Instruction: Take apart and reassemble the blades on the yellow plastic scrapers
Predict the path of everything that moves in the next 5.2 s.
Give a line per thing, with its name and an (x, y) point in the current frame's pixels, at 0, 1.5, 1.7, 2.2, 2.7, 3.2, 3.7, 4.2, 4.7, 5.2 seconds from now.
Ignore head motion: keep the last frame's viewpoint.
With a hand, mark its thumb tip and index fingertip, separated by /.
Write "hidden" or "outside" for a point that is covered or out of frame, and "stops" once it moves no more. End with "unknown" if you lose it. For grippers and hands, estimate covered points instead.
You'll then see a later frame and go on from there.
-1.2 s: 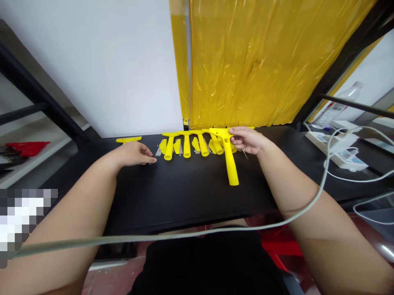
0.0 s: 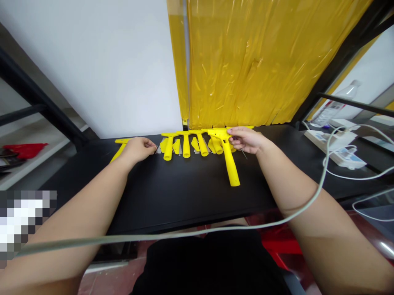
yellow plastic scraper handle: (228, 154) (228, 154) (228, 155) (225, 149) (200, 154) (180, 145) (183, 138) (214, 101) (213, 107) (216, 115)
small dark red screwdriver: (240, 147) (240, 148) (239, 147) (239, 146) (217, 155) (214, 168) (217, 161) (235, 147) stops
tiny metal nut: hidden hidden hidden hidden hidden hidden (209, 171) (209, 171) (206, 175) (157, 145)
left hand: (156, 151)/(156, 149) (162, 146)/(163, 140) (163, 146)/(166, 142) (155, 133)/(159, 130) (202, 167)/(203, 156) (185, 154)/(186, 144) (188, 140)/(186, 139) (206, 171)/(213, 167) (206, 175)/(207, 179) (157, 145)/(157, 145)
right hand: (225, 134)/(231, 135) (225, 134)/(230, 136) (225, 134)/(230, 136) (225, 129)/(230, 131) (206, 131)/(211, 137) (197, 169)/(198, 166) (196, 155)/(196, 152) (222, 124)/(219, 128) (222, 125)/(222, 129) (222, 125)/(223, 131)

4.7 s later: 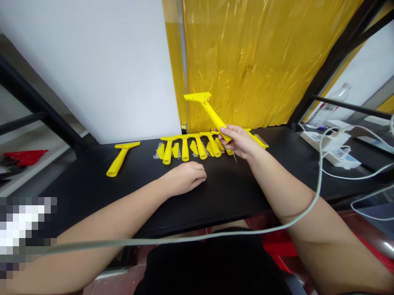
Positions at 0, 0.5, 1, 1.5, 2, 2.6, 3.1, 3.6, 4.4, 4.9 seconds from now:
yellow plastic scraper handle: (211, 112) (213, 120) (186, 134) (165, 138) (150, 134) (152, 140) (159, 144) (156, 146) (152, 149) (153, 152)
small dark red screwdriver: (232, 150) (235, 151) (220, 149) (207, 148) (223, 140) stops
tiny metal nut: (205, 179) (156, 149) hidden hidden hidden hidden hidden hidden hidden hidden
left hand: (205, 179)/(206, 182) (157, 149)/(157, 150) (190, 150)/(190, 143) (173, 145)/(174, 143) (152, 139)/(159, 137) (155, 141)/(158, 146) (161, 145)/(164, 146) unknown
right hand: (219, 129)/(220, 132) (219, 129)/(221, 134) (201, 142)/(204, 149) (199, 152)/(199, 149) (214, 143)/(215, 143) (214, 144)/(217, 146) stops

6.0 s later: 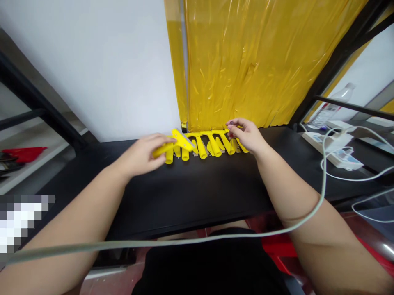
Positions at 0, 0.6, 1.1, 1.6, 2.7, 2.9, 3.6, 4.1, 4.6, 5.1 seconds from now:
yellow plastic scraper handle: (171, 146) (197, 176) stops
small dark red screwdriver: (230, 134) (211, 149) (208, 151) (205, 152) (209, 154) (206, 153) stops
metal scraper blade: (190, 142) (212, 177) (213, 177) (213, 180) stops
left hand: (164, 156)/(174, 143) (193, 181)/(205, 180) stops
right hand: (226, 126)/(227, 125) (207, 144)/(214, 141) (202, 151)/(212, 146) (205, 147)/(203, 142) (208, 129)/(208, 140) (205, 133)/(208, 142) (206, 132)/(207, 140) (205, 134)/(207, 140) (205, 135)/(208, 142) (203, 139)/(207, 144)

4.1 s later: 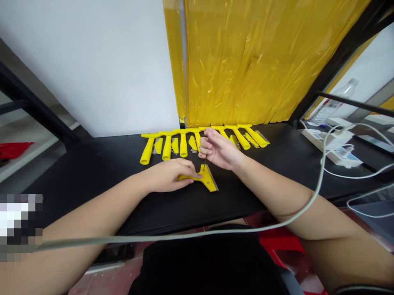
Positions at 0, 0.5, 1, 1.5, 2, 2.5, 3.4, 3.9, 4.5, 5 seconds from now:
small dark red screwdriver: (206, 152) (206, 152) (205, 151) (206, 151) (208, 151) (210, 151) (216, 156) (213, 162) (212, 166) (208, 165)
right hand: (205, 130)/(207, 137) (204, 131)/(208, 138) (202, 135)/(207, 140) (203, 131)/(207, 143) (204, 129)/(204, 140) (208, 126)/(205, 141) (215, 137)/(219, 150) (209, 148)/(215, 156) (214, 163)/(214, 161) (209, 156)/(202, 165)

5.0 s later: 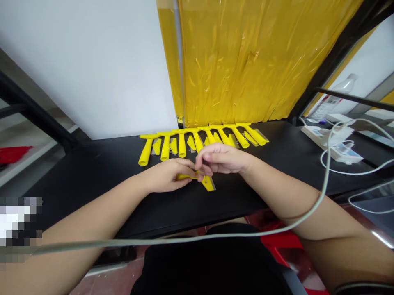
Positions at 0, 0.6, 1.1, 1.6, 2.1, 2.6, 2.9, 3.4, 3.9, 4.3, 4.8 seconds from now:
right hand: (206, 156)/(199, 165) (201, 145)/(199, 156) (205, 146)/(205, 154) (205, 147)/(205, 155) (205, 147)/(205, 156) (203, 143)/(205, 159) (204, 146)/(204, 156) (203, 146)/(204, 160) (203, 143)/(201, 161) (201, 141)/(202, 159) (202, 143)/(199, 154)

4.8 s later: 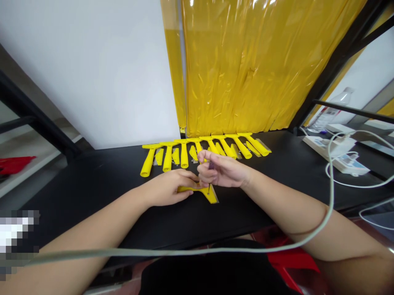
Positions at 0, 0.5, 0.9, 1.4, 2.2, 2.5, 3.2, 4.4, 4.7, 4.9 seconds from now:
small dark red screwdriver: (210, 175) (209, 177) (210, 178) (224, 151) (214, 167) (218, 165) (214, 159) (214, 164) stops
metal scraper blade: (215, 193) (216, 193) (216, 193) (213, 189) (215, 186) (219, 183) (223, 188) stops
left hand: (190, 193)/(206, 191) (190, 193)/(205, 191) (189, 193)/(205, 191) (189, 191)/(205, 191) (190, 188)/(204, 187) (189, 188)/(203, 187) (190, 186)/(202, 182) (189, 187)/(203, 187) stops
right hand: (207, 155)/(204, 167) (209, 160)/(207, 169) (210, 158)/(207, 169) (216, 138)/(214, 154) (205, 180)/(203, 172) (213, 180)/(207, 171) (203, 167)/(202, 165) (203, 178)/(201, 169) (203, 179)/(202, 171) (201, 179)/(202, 174)

